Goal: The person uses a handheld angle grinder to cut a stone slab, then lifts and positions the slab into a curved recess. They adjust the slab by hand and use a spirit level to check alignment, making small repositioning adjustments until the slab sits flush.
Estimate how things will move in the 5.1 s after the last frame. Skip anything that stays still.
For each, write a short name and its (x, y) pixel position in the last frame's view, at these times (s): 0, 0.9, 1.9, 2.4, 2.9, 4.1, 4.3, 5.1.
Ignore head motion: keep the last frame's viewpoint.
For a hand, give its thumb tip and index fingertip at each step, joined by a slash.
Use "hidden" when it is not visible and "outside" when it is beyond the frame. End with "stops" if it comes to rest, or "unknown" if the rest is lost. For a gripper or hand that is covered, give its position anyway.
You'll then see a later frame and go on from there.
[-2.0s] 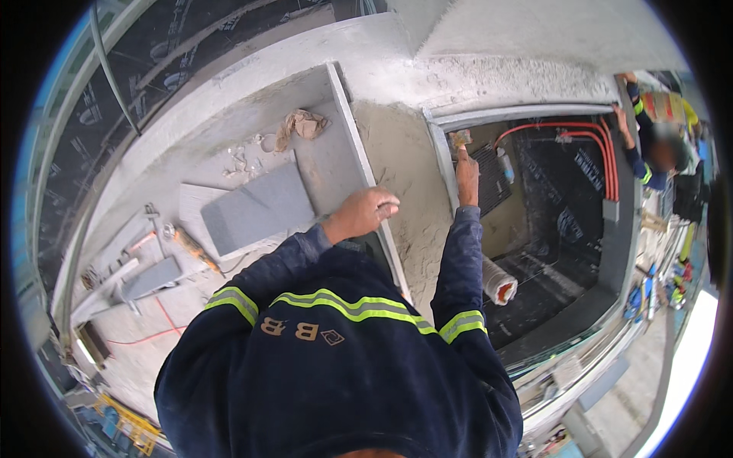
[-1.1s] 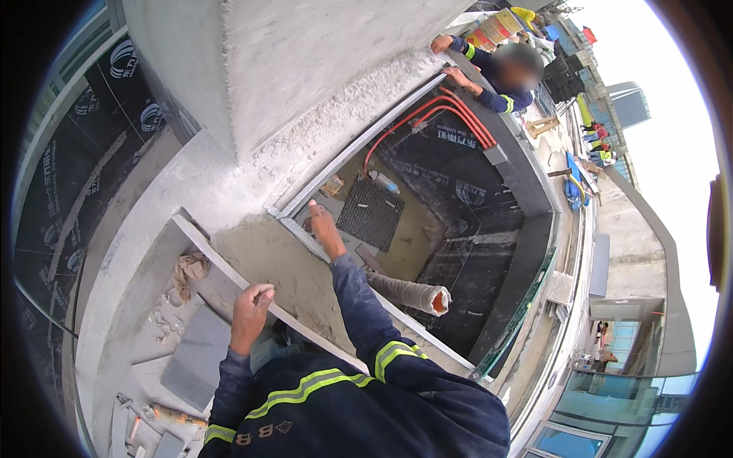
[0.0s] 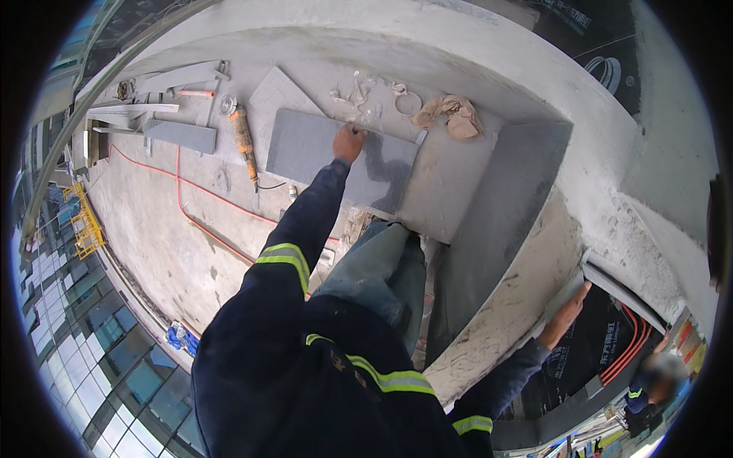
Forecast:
long grey stone slab: (628, 297) (627, 298) (621, 294) (612, 284) (605, 275) stops
small grey stone shim: hidden (366, 113) (580, 245) (566, 241) (561, 236) (571, 244) (572, 247) (570, 240)
left hand: (366, 133)/(361, 134) (366, 108)/(365, 105) (585, 239)/(583, 233) (574, 236)/(569, 232) (572, 233)/(565, 226) (580, 238)/(578, 234) (580, 239)/(578, 237) (580, 234)/(576, 229)
right hand: (584, 291)/(582, 282) (584, 290)/(575, 281) (591, 286)/(574, 265) unknown

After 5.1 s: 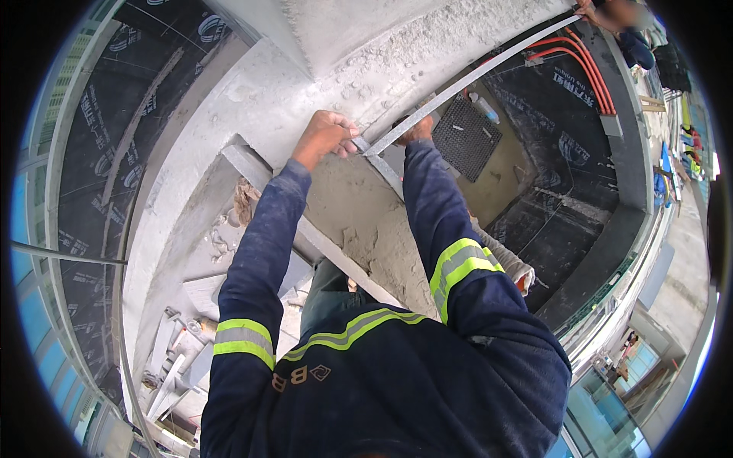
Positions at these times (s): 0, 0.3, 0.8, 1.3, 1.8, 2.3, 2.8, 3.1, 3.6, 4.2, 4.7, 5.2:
long grey stone slab: (467, 79) (467, 82) (470, 80) (470, 79) (467, 77) (464, 87) (454, 86) (453, 88) (455, 85) (454, 85) (469, 82) (474, 81)
left hand: (355, 131)/(352, 131) (361, 134)/(356, 135) (363, 133)/(360, 133) (362, 135)/(357, 134) (357, 147)/(357, 134) (352, 152)/(353, 142) (353, 151)/(350, 150) (356, 146)/(354, 144) (350, 153)/(351, 146) (356, 160)/(363, 146) (348, 154)/(351, 146) (356, 146)/(349, 139)

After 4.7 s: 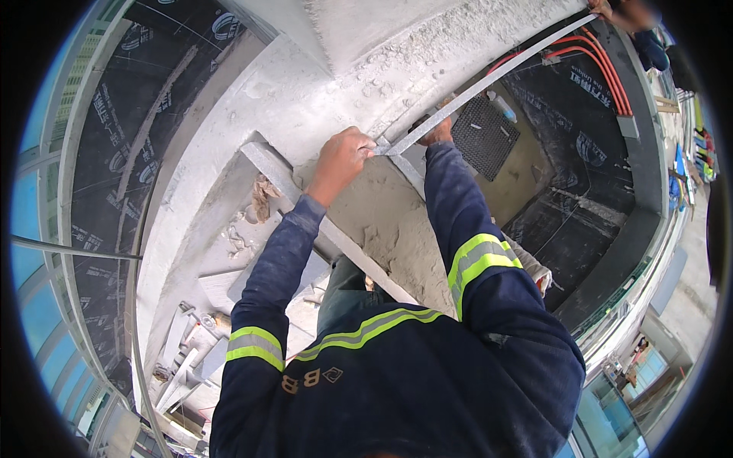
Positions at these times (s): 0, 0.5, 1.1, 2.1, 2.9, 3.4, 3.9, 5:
long grey stone slab: (487, 80) (497, 81) (496, 70) (491, 62) (488, 48) (490, 50) (487, 50) (469, 66)
small grey stone shim: (377, 150) (376, 150) (354, 137) stops
left hand: (368, 152)/(371, 144) (376, 145)/(369, 137) (413, 156)/(406, 129) (405, 151)/(400, 132) (398, 130)/(388, 111) (398, 130)/(390, 112) (399, 130)/(391, 112) (405, 122)/(396, 113)
right hand: (439, 105)/(420, 98) (451, 98)/(432, 91) (459, 88)/(438, 79) (448, 108)/(441, 110) (404, 156)/(405, 168) (406, 158)/(406, 164) (408, 156)/(409, 170) (414, 152)/(413, 163)

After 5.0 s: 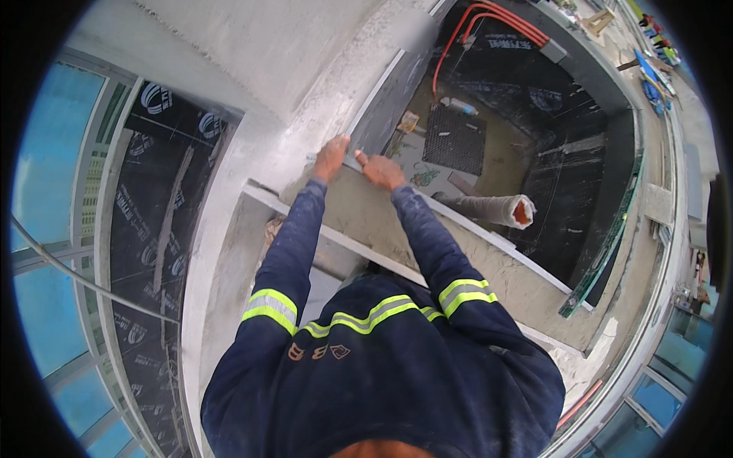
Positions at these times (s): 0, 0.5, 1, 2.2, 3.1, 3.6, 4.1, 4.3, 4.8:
long green spirit level: (619, 223) (619, 223) (619, 223) (622, 215) (557, 105) (459, 82) (457, 80) stops
left hand: (344, 138)/(339, 137) (330, 151)/(333, 143) (324, 157)/(326, 148) (234, 259)/(234, 259) (261, 207)/(257, 207) (254, 265)/(251, 265) (263, 249)/(261, 249) (261, 241)/(259, 241) (333, 110)/(334, 96)
right hand: (356, 154)/(367, 167) (352, 158)/(360, 163) (333, 146)/(343, 156) (582, 266)/(596, 281) (526, 220)/(530, 215) (458, 178)/(467, 177) (450, 178)/(471, 178) (459, 186)/(475, 187) (501, 240)/(504, 238)

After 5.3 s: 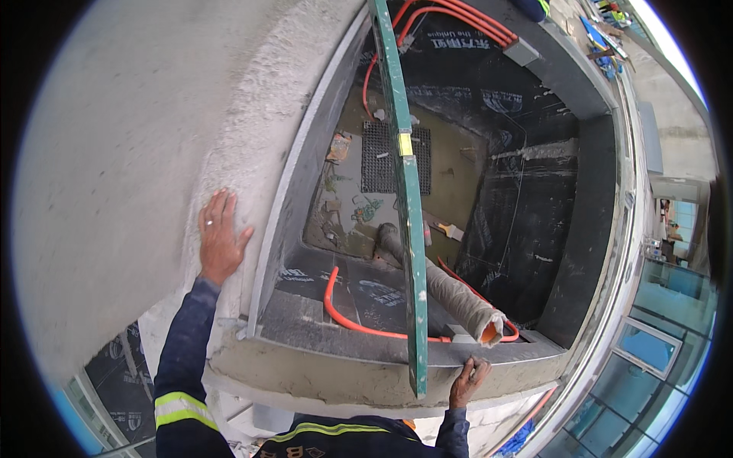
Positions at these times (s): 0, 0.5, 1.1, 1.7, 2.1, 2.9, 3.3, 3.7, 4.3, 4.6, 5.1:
long green spirit level: (407, 160) (407, 160) (407, 160) (407, 160) (407, 160) (407, 160) (407, 160) (407, 160) (406, 169) (409, 180) (402, 163)
left hand: (250, 228)/(231, 194) (249, 231)/(228, 197) (244, 236)/(221, 203) (247, 232)/(224, 198) (253, 232)/(232, 199) (209, 337)/(206, 324) (213, 374)/(218, 365) (221, 380)/(225, 372) (228, 408)/(235, 398) (238, 394)/(240, 389) (261, 381)/(262, 376)
right hand: (471, 359)/(472, 360) (472, 364)/(471, 368) (468, 374)/(470, 371) (470, 373)/(470, 375) (468, 360)/(469, 361) (464, 338)/(468, 333) (438, 318)/(452, 306) (486, 226)/(534, 184) (410, 298)/(459, 262) (421, 319)/(460, 283) (400, 297)/(440, 257)

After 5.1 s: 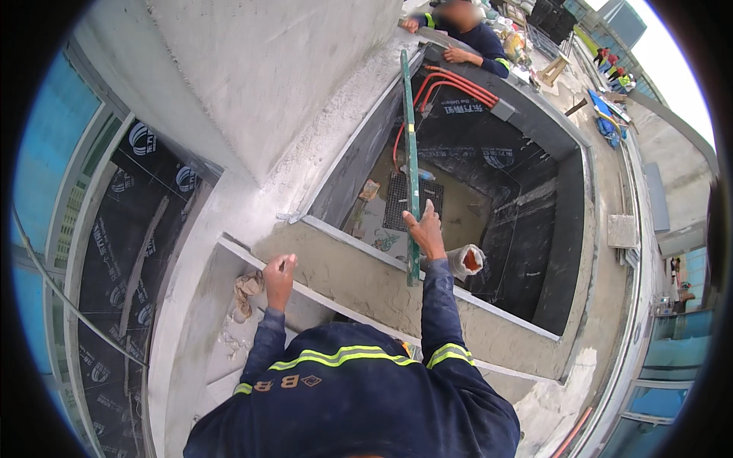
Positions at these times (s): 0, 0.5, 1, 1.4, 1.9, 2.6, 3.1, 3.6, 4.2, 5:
long green spirit level: (411, 149) (413, 145) (413, 193) (397, 249) (397, 270) (392, 269) (400, 264) (406, 260) (399, 260) (397, 262)
left hand: (291, 257)/(291, 261) (271, 279)/(274, 285) (277, 268)/(277, 271) (292, 237)/(292, 241) (278, 246)/(276, 252) (279, 253)/(278, 257) (285, 250)/(285, 253) (293, 233)/(294, 231) (298, 202)/(290, 190) (298, 202)/(288, 192)
right hand: (404, 214)/(431, 200) (406, 204)/(417, 199) (444, 296)/(449, 279) (448, 334)/(450, 314) (455, 344)/(455, 327) (453, 331)/(456, 314) (465, 314)/(471, 301) (466, 315)/(477, 302) (470, 310)/(475, 296) (469, 310)/(472, 299)

